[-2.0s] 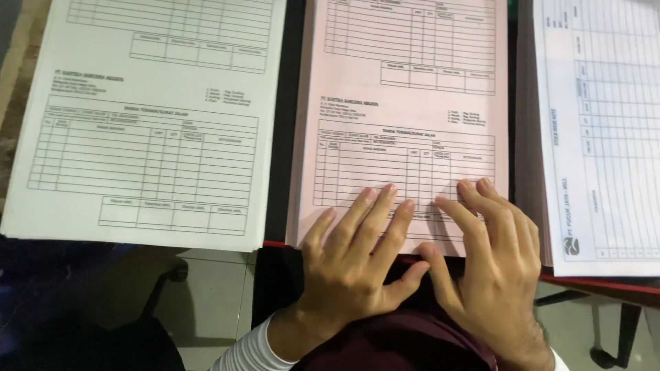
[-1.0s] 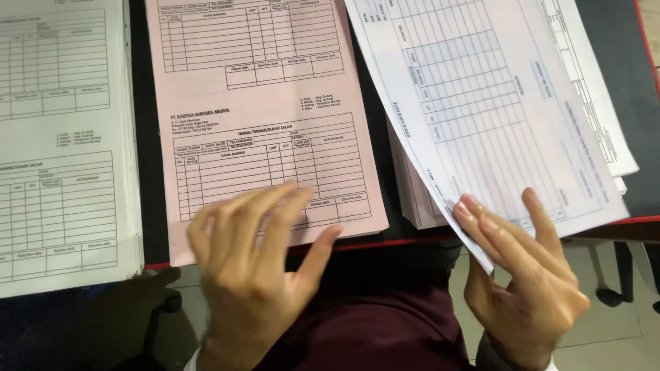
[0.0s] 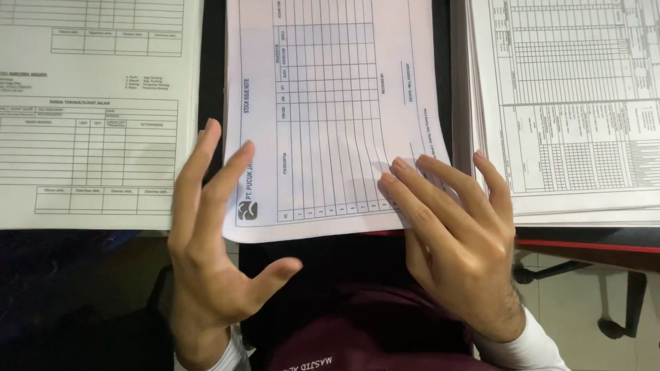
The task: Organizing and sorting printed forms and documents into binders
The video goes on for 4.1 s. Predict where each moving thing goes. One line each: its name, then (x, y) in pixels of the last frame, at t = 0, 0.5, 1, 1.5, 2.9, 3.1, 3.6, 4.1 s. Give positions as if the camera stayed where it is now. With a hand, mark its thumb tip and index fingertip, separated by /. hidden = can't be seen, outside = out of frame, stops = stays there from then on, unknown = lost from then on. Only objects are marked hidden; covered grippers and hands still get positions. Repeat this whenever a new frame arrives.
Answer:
pink stock issue note sheet: (332, 82) (326, 71) (325, 71) (317, 75) (316, 55) stops
left hand: (298, 260)/(249, 150) (306, 217)/(281, 170) (288, 206)/(266, 160) (253, 205)/(248, 176) (288, 233)/(281, 204) (297, 247)/(280, 207) (473, 198)/(468, 168) (506, 170)/(517, 99)
right hand: (415, 196)/(385, 179) (417, 196)/(395, 122) outside outside (342, 129)/(296, 83) (400, 72)/(369, 21) (580, 39)/(621, 31) (604, 34)/(638, 44)

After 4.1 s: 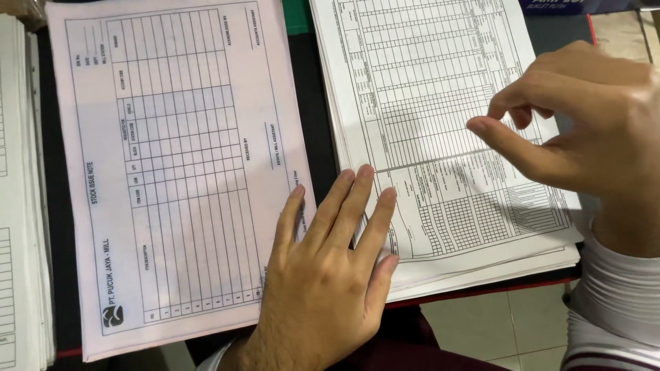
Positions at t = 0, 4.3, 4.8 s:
white form with dense table grid: (438, 108) (177, 183) outside
left hand: (397, 255)/(390, 191) (131, 328)/(89, 370) outside
right hand: (465, 114)/(495, 122) (387, 267)/(327, 230) outside/(205, 329)

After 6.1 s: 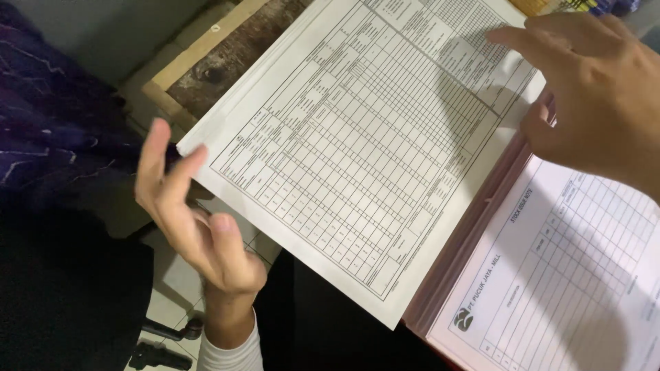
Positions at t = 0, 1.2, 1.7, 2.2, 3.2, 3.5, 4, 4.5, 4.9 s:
white form with dense table grid: (376, 129) (358, 148) (361, 128) stops
left hand: (223, 221)/(206, 153) (313, 322)/(311, 259) (328, 336)/(339, 247) (327, 339)/(341, 250) (348, 320)/(341, 232) (357, 312)/(344, 234) (423, 276)/(344, 228) outside outside
right hand: (543, 97)/(494, 36) (521, 101)/(474, 36) (365, 281)/(311, 203) (394, 71)/outside (383, 245)/(348, 183) (457, 148)/(428, 101) outside/(638, 353) outside outside

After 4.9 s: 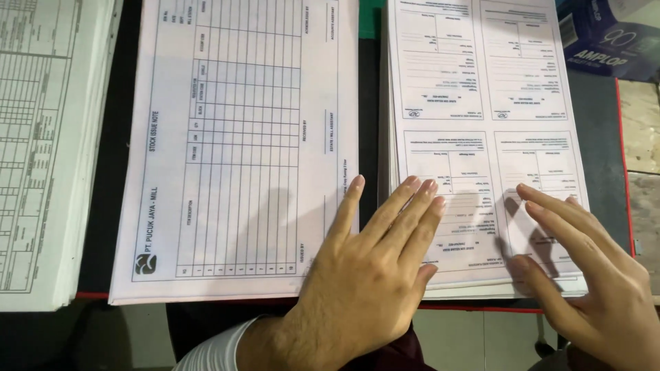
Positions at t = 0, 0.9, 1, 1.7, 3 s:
pink four-panel form sheet: (487, 126) (447, 157) (443, 158) (366, 229) (217, 157)
left hand: (438, 269)/(441, 201) (388, 229)/(385, 192) (404, 269)/(388, 203) (265, 314)/(240, 302) (250, 280)/(258, 280)
right hand: (519, 260)/(530, 205) (553, 294)/(527, 272) (542, 285)/(531, 270) (462, 232)/(465, 233) (393, 254)/(378, 268)

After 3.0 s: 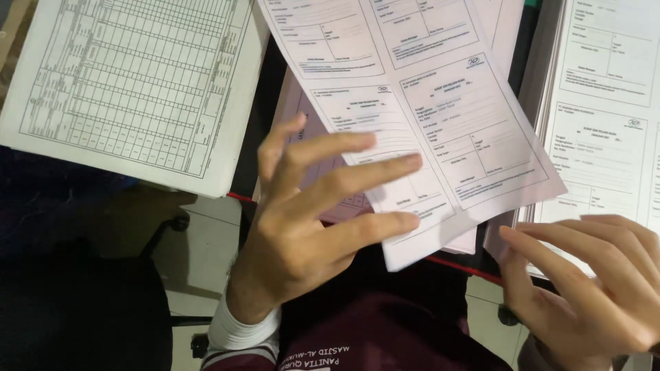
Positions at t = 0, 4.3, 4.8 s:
pink four-panel form sheet: (392, 77) (402, 65) (402, 65)
left hand: (398, 203)/(410, 204) (338, 230)/(315, 163) (356, 228)/(314, 175)
right hand: (525, 221)/(508, 230) (496, 323)/(586, 195) (435, 261)/(438, 190)

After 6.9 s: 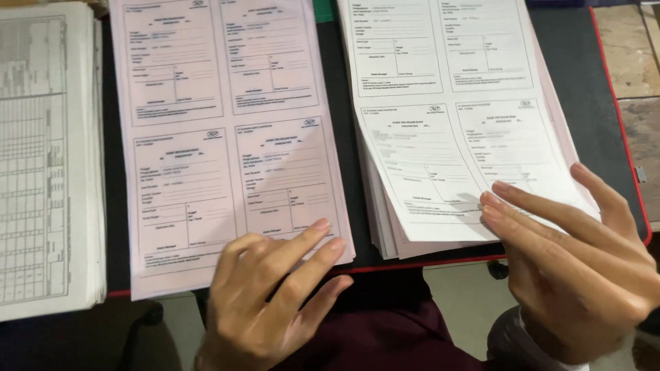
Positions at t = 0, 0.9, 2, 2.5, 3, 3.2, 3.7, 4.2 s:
white four-panel form sheet: (450, 98) (47, 153) outside outside stops
left hand: (349, 274)/(336, 246) outside outside outside (140, 323)/(123, 275) (253, 321)/(269, 277) (398, 263)/(388, 215) (381, 246)/(386, 202)
right hand: (512, 203)/(482, 219) (350, 232)/(341, 237) (462, 184)/(450, 163) (482, 172)/(475, 154) (411, 227)/(416, 162) (395, 226)/(399, 167) (420, 205)/(424, 171) (445, 292)/(444, 257)

